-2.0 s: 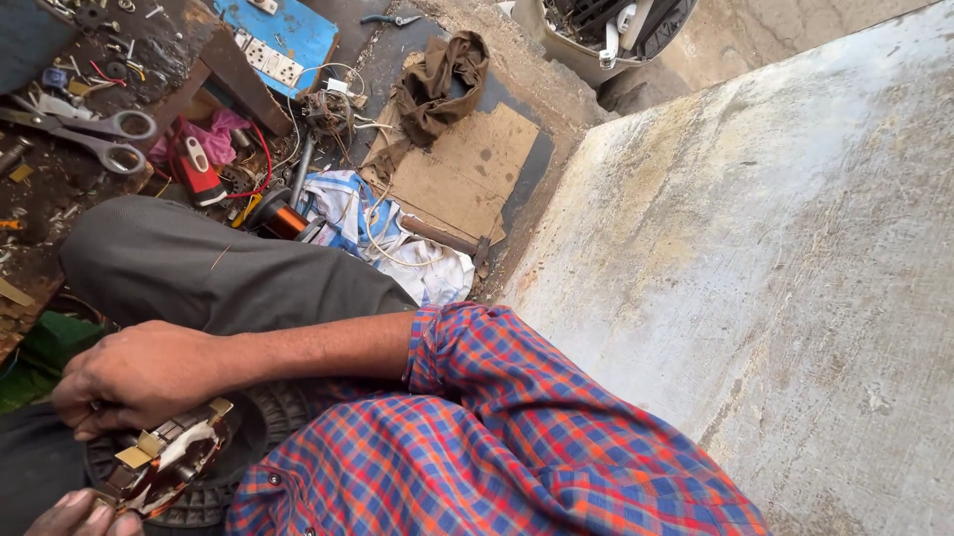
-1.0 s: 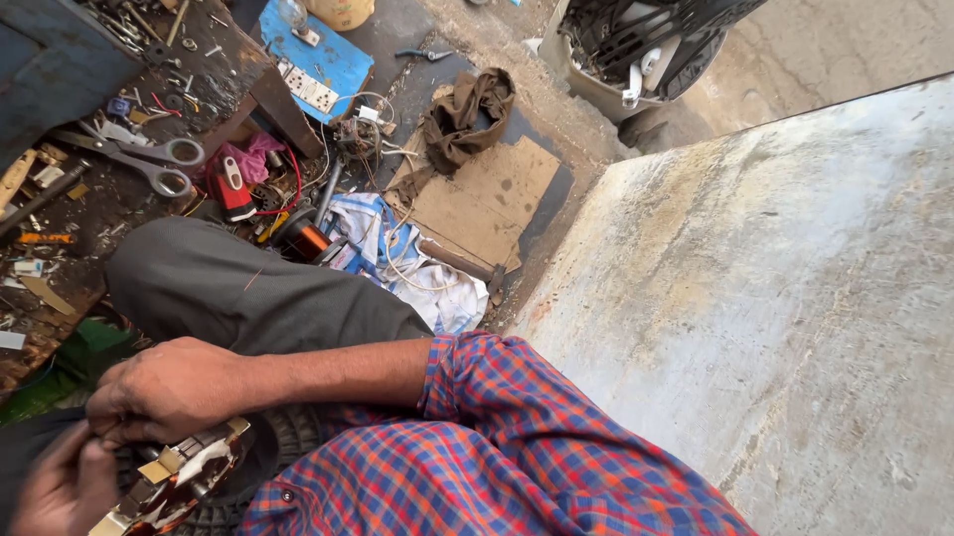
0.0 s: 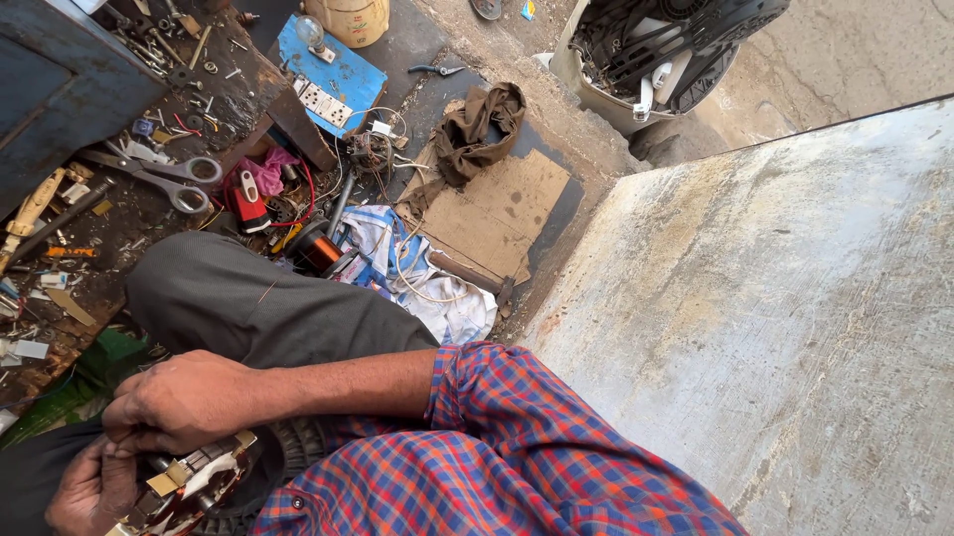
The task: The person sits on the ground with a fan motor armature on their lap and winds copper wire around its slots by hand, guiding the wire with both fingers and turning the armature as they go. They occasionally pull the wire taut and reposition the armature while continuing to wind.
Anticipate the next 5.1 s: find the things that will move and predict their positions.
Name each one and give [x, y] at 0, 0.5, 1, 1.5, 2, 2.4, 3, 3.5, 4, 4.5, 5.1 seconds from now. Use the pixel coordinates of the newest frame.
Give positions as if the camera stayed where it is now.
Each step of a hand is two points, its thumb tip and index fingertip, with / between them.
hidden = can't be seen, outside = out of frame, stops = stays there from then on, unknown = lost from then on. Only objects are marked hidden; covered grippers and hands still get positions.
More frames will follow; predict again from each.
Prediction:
fan motor armature with shaft: [188, 485] [187, 486] [192, 482] [213, 469] [239, 453] [254, 440] [245, 451] [219, 460] [200, 480] [190, 487] [197, 481]
thin copper wire: [267, 293] [269, 292] [274, 288] [288, 279] [298, 271] [303, 269] [304, 269] [224, 352] [192, 361] stops
left hand: [125, 431]/[132, 422] [121, 432]/[132, 422] [138, 425]/[146, 414] [152, 422]/[155, 416] [183, 411]/[159, 388] [198, 401]/[182, 384] [191, 405]/[177, 394] [160, 425]/[148, 409] [137, 433]/[126, 420] stops
right hand: [123, 456]/[115, 440] [121, 454]/[115, 440] [132, 450]/[121, 435] [155, 434]/[145, 419] [182, 414]/[172, 396] [191, 410]/[185, 391] [188, 414]/[183, 395] [282, 242]/[279, 194] [497, 23]/[434, 3] [438, 166]/[377, 178] [348, 240]/[333, 218]

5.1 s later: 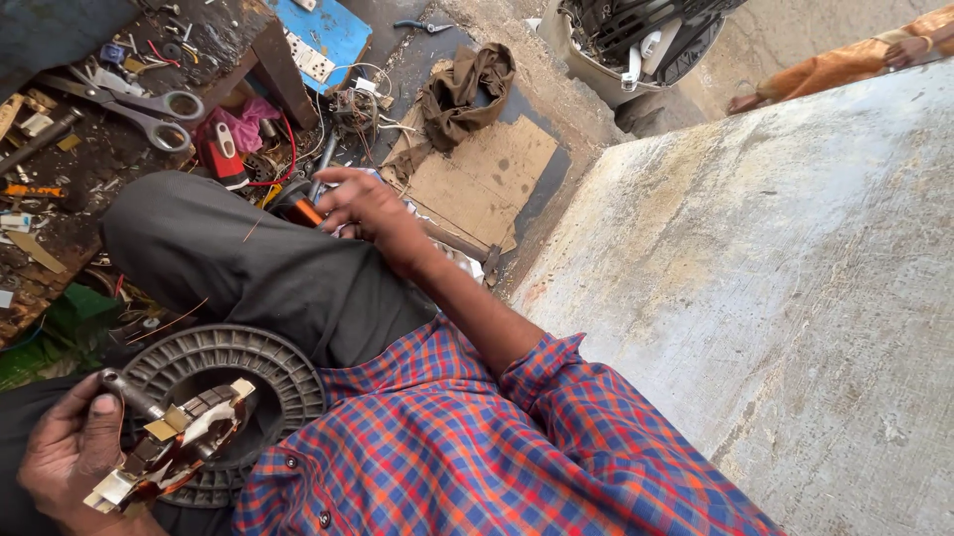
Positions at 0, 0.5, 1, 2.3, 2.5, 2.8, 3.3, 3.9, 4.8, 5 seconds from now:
fan motor armature with shaft: [179, 444] [170, 445] [139, 462] [126, 470] [129, 470] [128, 471] [130, 469] [137, 463] [202, 420] [213, 405]
thin copper wire: [168, 323] [162, 321] [123, 338] [115, 346] [118, 345] [120, 344] [120, 344] [127, 339] [200, 295] [211, 281]
left hand: [109, 399]/[100, 386] [101, 399]/[95, 389] [44, 414]/[72, 403] [40, 406]/[53, 395] [44, 405]/[53, 396] [47, 406]/[53, 393] [51, 405]/[57, 389] [62, 395]/[67, 386] [108, 363]/[103, 352] [107, 356]/[89, 338]
right hand: [338, 195]/[320, 173] [241, 307]/[226, 265] [221, 312]/[208, 269] [217, 320]/[204, 278] [218, 321]/[205, 279] [217, 320]/[206, 279] [222, 316]/[210, 276] [224, 315]/[213, 274] [262, 281]/[250, 243] [279, 266]/[266, 231]

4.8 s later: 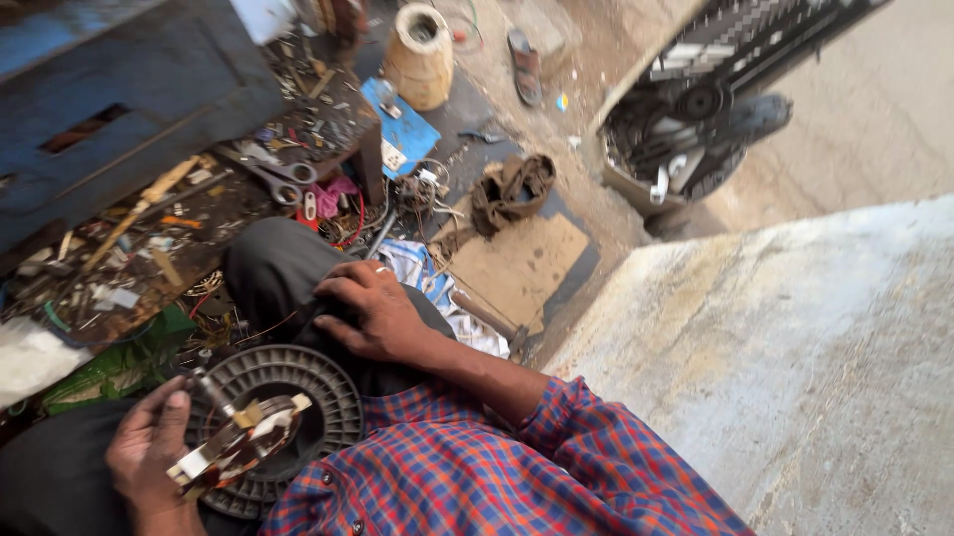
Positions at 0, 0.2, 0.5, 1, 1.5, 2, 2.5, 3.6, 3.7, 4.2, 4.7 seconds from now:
fan motor armature with shaft: [243, 442] [258, 427] [285, 408] [305, 394] [296, 405] [284, 404] stops
thin copper wire: [265, 331] [279, 319] [287, 314] [303, 304] [277, 339] [256, 369] [311, 303] [312, 318] [317, 328] [352, 390] [285, 355]
left hand: [179, 377]/[176, 368] [184, 369]/[173, 352] [133, 387]/[133, 362] [280, 429]/[260, 417] [290, 424]/[263, 418] [306, 420]/[290, 407] [214, 411]/[206, 415] [254, 433]/[248, 434] [238, 369]/[231, 380] [279, 362]/[266, 356] [286, 439]/[267, 442]
right hand: [321, 323]/[319, 290] [337, 313]/[334, 282] [350, 299]/[344, 279] [308, 396]/[296, 375] [249, 396]/[214, 398] [269, 386]/[250, 384] [279, 263]/[279, 256] [280, 284]/[281, 271] [264, 257]/[267, 245] [379, 426]/[348, 420] [270, 319]/[267, 312]

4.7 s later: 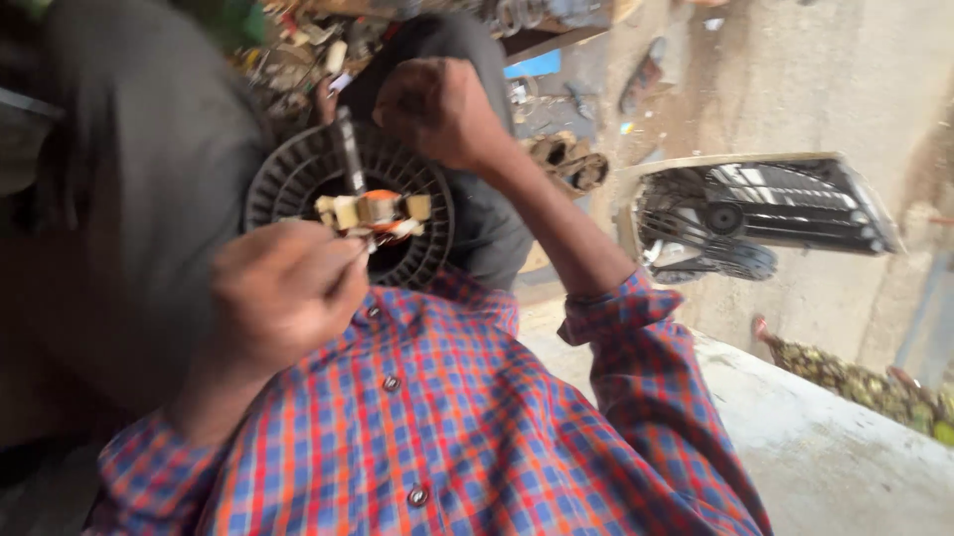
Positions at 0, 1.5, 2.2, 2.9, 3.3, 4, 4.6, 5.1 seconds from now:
thin copper wire: [373, 164] [404, 236] [413, 148] [399, 271] [461, 241] [422, 118] hidden hidden
left hand: [358, 250]/[348, 242] [364, 184]/[364, 170] [387, 154]/[357, 152] [398, 266]/[396, 248] [381, 260]/[383, 270] [405, 165]/[369, 153] [381, 272]/[389, 265] [378, 290]/[384, 247]
right hand: [374, 114]/[377, 105] [427, 280]/[416, 262] [427, 109]/[441, 98] [426, 304]/[402, 281] [476, 234]/[487, 223] [449, 77]/[465, 67] [413, 287]/[395, 265] [361, 145]/[366, 135]

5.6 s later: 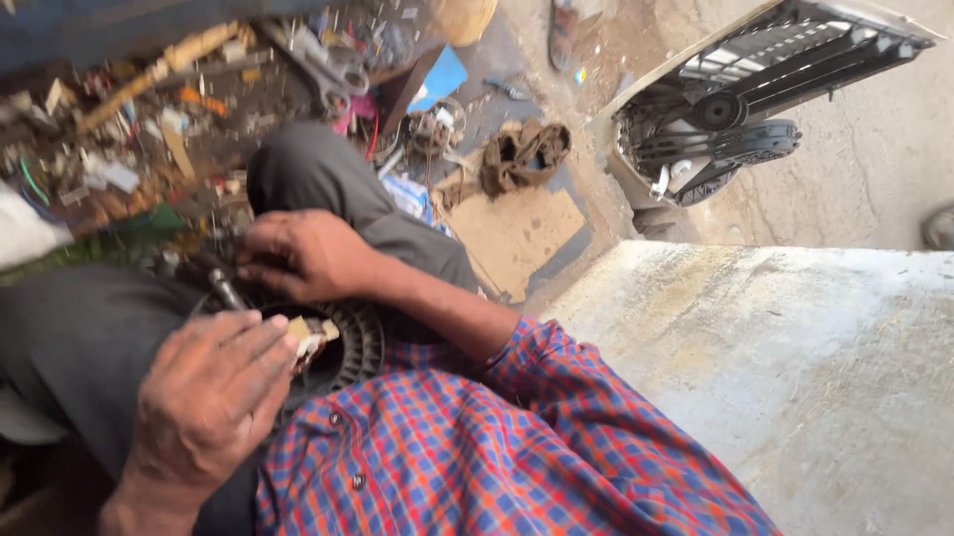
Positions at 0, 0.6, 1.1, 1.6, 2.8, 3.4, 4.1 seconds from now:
fan motor armature with shaft: [283, 345] [269, 347] stops
thin copper wire: hidden hidden [366, 209] [344, 319] [349, 323] [285, 277] [344, 354]
left hand: [286, 369]/[291, 338] [231, 376]/[226, 365] [289, 358]/[257, 327] [282, 257]/[279, 250] [294, 283]/[297, 268] [297, 361]/[282, 372] [346, 378]/[339, 354]
right hand: [250, 276]/[249, 260] [238, 277]/[232, 256] [391, 177]/[394, 172] [368, 326]/[352, 317] [377, 346]/[364, 336] [291, 233]/[292, 221] [396, 375]/[374, 366]

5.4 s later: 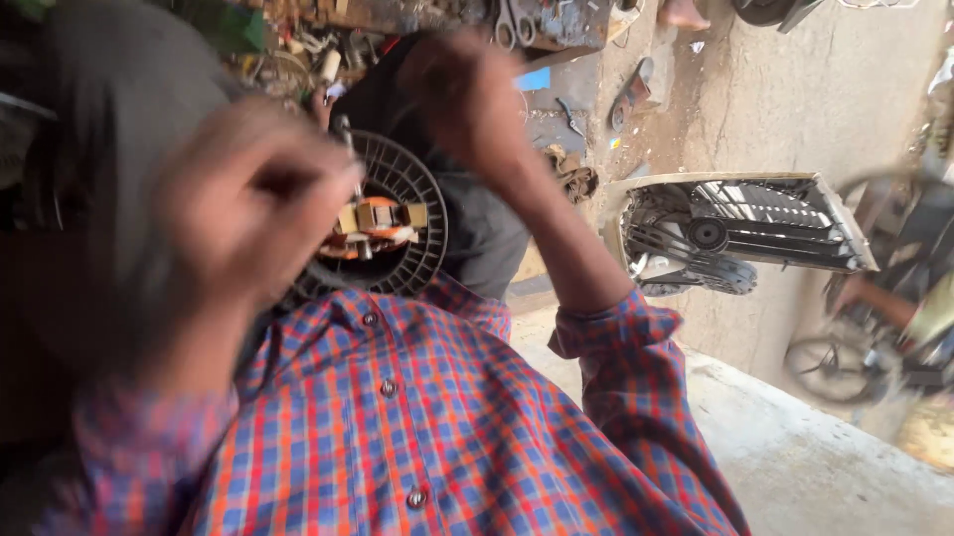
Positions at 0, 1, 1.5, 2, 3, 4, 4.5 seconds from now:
thin copper wire: [388, 141] [386, 149] [447, 147] [412, 213] [431, 131] [447, 276] hidden
left hand: [370, 172]/[355, 173] [345, 244]/[331, 240] [409, 156]/[383, 149] [379, 122]/[361, 122] [430, 145]/[407, 125] [363, 230]/[361, 214] [344, 215]/[328, 175]
right hand: [407, 81]/[408, 72] [415, 94]/[425, 85] [502, 124]/[508, 112] [446, 218]/[449, 204] [473, 80]/[487, 80] [478, 95]/[489, 47] [482, 266]/[512, 226]

